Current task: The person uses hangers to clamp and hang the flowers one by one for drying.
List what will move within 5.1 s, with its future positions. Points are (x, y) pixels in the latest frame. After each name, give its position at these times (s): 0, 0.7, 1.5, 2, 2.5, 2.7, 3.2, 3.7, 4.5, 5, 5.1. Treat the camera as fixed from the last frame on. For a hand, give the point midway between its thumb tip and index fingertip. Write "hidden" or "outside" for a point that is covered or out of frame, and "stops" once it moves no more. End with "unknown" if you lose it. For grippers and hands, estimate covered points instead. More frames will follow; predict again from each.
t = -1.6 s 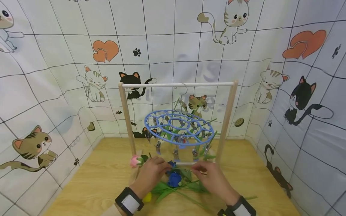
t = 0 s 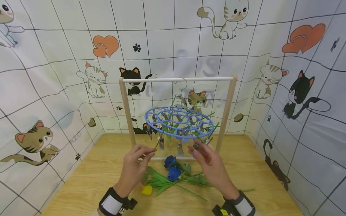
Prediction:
pink rose: (150, 156) (163, 167) (174, 165) (181, 165) (185, 165) (186, 163) (191, 161) (192, 161) (196, 155) (200, 152) (201, 151)
left hand: (156, 153) (163, 155) (170, 155) (173, 156) (176, 156) (177, 155) (181, 153) (181, 156) (173, 162) (170, 164) (169, 164)
right hand: (197, 147) (196, 146) (195, 148) (194, 148) (195, 149) (195, 150) (194, 150) (194, 150) (201, 146) (206, 144) (207, 143)

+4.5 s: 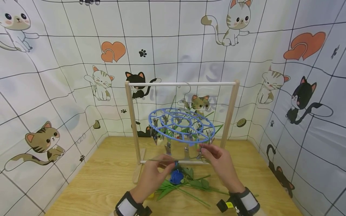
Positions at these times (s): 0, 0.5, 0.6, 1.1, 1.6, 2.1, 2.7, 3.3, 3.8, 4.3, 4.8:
pink rose: (199, 158) (203, 155) (204, 154) (206, 150) (208, 150) (208, 152) (204, 156) (200, 157) (199, 159) (199, 160) (206, 158)
left hand: (176, 164) (173, 166) (172, 166) (170, 168) (169, 169) (178, 179) (185, 166) (182, 158) (186, 157) (187, 156) (181, 164)
right hand: (204, 149) (209, 146) (210, 146) (215, 145) (221, 148) (216, 156) (208, 150) (206, 150) (205, 150) (204, 150) (208, 149)

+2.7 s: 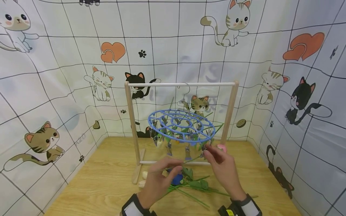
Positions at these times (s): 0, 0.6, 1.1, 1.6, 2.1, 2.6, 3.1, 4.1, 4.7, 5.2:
pink rose: (203, 156) (199, 157) (198, 160) (198, 161) (205, 159) (208, 157) (211, 152) (213, 145) stops
white tulip: hidden hidden hidden hidden hidden (162, 183) (162, 183) (162, 182) (166, 170) (170, 164)
left hand: (183, 166) (181, 158) (185, 157) (186, 156) (180, 164) (176, 173) (178, 186) (179, 182) (179, 169) (177, 161)
right hand: (208, 150) (205, 151) (204, 150) (203, 151) (207, 150) (211, 146) (220, 146) (208, 170) (205, 165) (214, 153)

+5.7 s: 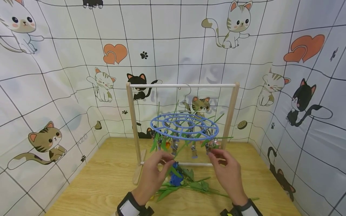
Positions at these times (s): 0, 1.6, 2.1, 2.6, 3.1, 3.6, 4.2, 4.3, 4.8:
white tulip: (171, 166) (177, 172) (183, 171) (190, 170) (196, 169) (204, 165) (206, 154) (207, 153) (209, 149)
right hand: (213, 153) (205, 147) (204, 150) (201, 153) (199, 155) (201, 153) (208, 150) (209, 149) (216, 145)

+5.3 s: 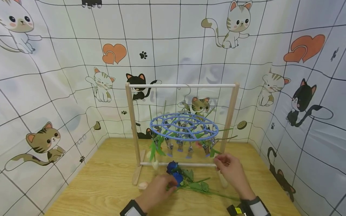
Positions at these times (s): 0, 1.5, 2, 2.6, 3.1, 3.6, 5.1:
blue rose: (198, 186) (198, 177) (193, 174) (177, 175) (171, 168) (155, 167) (172, 173)
left hand: (180, 188) (194, 179) (199, 180) (194, 175) (189, 174) (169, 165) (168, 155)
right hand: (217, 160) (211, 178) (206, 172) (202, 173) (198, 175) (208, 156) (197, 149)

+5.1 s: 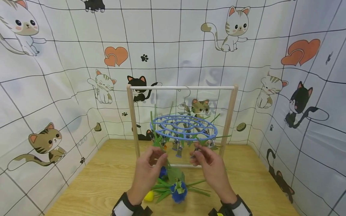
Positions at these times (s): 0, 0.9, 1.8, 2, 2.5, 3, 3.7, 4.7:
blue rose: (172, 170) (188, 166) (194, 166) (192, 164) (196, 164) (197, 164) (195, 166) (207, 159)
left hand: (168, 155) (182, 157) (186, 155) (185, 155) (186, 157) (184, 159) (186, 160) (180, 172)
right hand: (197, 149) (199, 149) (197, 151) (196, 151) (197, 152) (198, 153) (197, 152) (209, 149)

